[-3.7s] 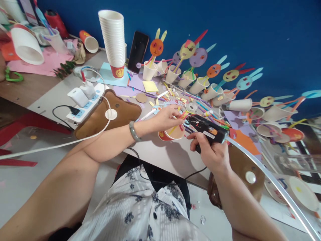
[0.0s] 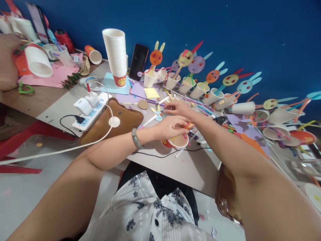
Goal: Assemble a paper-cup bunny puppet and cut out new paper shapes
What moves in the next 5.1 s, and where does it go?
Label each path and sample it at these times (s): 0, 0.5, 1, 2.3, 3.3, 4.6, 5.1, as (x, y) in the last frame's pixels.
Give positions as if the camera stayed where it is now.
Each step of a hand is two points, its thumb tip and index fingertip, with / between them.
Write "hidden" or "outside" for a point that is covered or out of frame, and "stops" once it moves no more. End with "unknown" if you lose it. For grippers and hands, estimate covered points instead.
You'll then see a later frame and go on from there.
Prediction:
blue paper bunny head with yellow ears: (160, 116) (163, 113) (184, 105) (196, 113) (203, 118) (199, 118) (199, 118)
right hand: (163, 111)/(164, 111) (157, 106)/(161, 106) (190, 98)/(197, 98) (193, 117)/(203, 120) (192, 124)/(205, 122) (187, 123)/(199, 121) (187, 122)/(201, 118)

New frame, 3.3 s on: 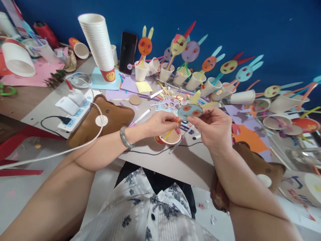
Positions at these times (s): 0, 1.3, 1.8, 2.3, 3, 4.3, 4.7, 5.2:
right hand: (184, 118)/(198, 115) (179, 118)/(192, 115) (179, 117)/(194, 111) (178, 118)/(195, 110) (175, 119)/(194, 106) (176, 118)/(186, 110) stops

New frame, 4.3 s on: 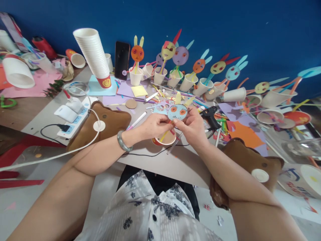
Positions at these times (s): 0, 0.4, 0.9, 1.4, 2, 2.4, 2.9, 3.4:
red paper cup with straws: (165, 138) (165, 138) (164, 138) (164, 138) (162, 134) (162, 131) (167, 128) (163, 132)
blue paper bunny head with yellow ears: (177, 112) (177, 112) (177, 113) (177, 113) (174, 107) (172, 106) (179, 101) (172, 106)
left hand: (176, 125)/(172, 131) (173, 125)/(171, 131) (173, 125)/(171, 131) (175, 125)/(171, 131) (172, 121)/(169, 124) (171, 120)/(167, 123) (174, 117)/(174, 115) (169, 122)/(168, 120)
right hand: (170, 119)/(180, 110) (171, 118)/(179, 111) (172, 118)/(179, 110) (171, 119)/(178, 110) (163, 130)/(170, 120) (163, 124)/(171, 124) (169, 119)/(176, 121) (165, 125)/(171, 124)

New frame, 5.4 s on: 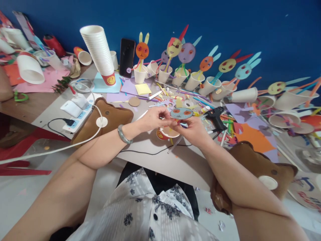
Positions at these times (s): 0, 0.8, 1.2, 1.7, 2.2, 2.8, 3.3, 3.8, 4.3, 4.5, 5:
red paper cup with straws: (168, 133) (168, 131) (169, 126) (171, 125) (173, 126) (173, 127) (172, 127) (172, 128) (175, 124) stops
blue paper bunny head with yellow ears: (182, 113) (190, 110) (192, 111) (202, 118) (198, 116) (197, 113) (188, 119) (186, 121) (196, 111) (198, 110) (194, 110)
right hand: (169, 124)/(168, 121) (170, 124)/(169, 120) (170, 122)/(170, 118) (172, 119)/(176, 120) (171, 121)/(175, 122) (170, 122)/(173, 123) (171, 125)/(171, 123) (171, 124)/(169, 122) (173, 119)/(173, 117) (173, 118)/(175, 116) (173, 119)/(173, 119)

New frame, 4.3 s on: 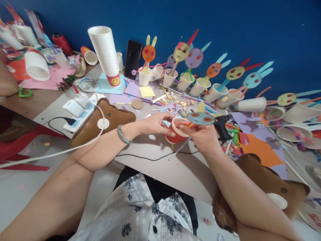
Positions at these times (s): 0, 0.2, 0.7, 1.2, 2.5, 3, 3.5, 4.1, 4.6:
blue paper bunny head with yellow ears: (201, 118) (203, 118) (199, 118) (202, 115) (201, 119) (205, 122) (204, 120) (209, 116) (205, 116)
left hand: (177, 137)/(178, 125) (178, 131)/(179, 126) (180, 133)/(185, 127) (175, 123)/(175, 124) (176, 125)/(178, 126) (175, 125)/(178, 126) (174, 125)/(176, 126) (175, 125)/(176, 127) (171, 125)/(172, 127)
right hand: (176, 125)/(176, 123) (177, 124)/(178, 121) (177, 125)/(176, 125) (177, 123)/(177, 123) (177, 124)/(176, 131) (178, 124)/(177, 128) (176, 124)/(178, 127) (178, 123)/(180, 124) (175, 126)/(177, 125)

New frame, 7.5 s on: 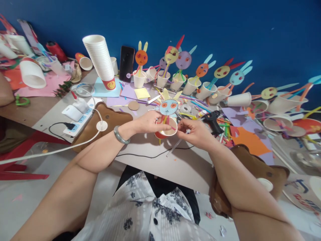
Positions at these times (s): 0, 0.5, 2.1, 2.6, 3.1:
red paper cup with straws: (167, 129) (167, 129) hidden (157, 120) (158, 121)
blue paper bunny head with yellow ears: (169, 107) (169, 109) hidden (147, 106) (146, 106)
left hand: (172, 126)/(163, 127) (172, 128)/(171, 126) unknown

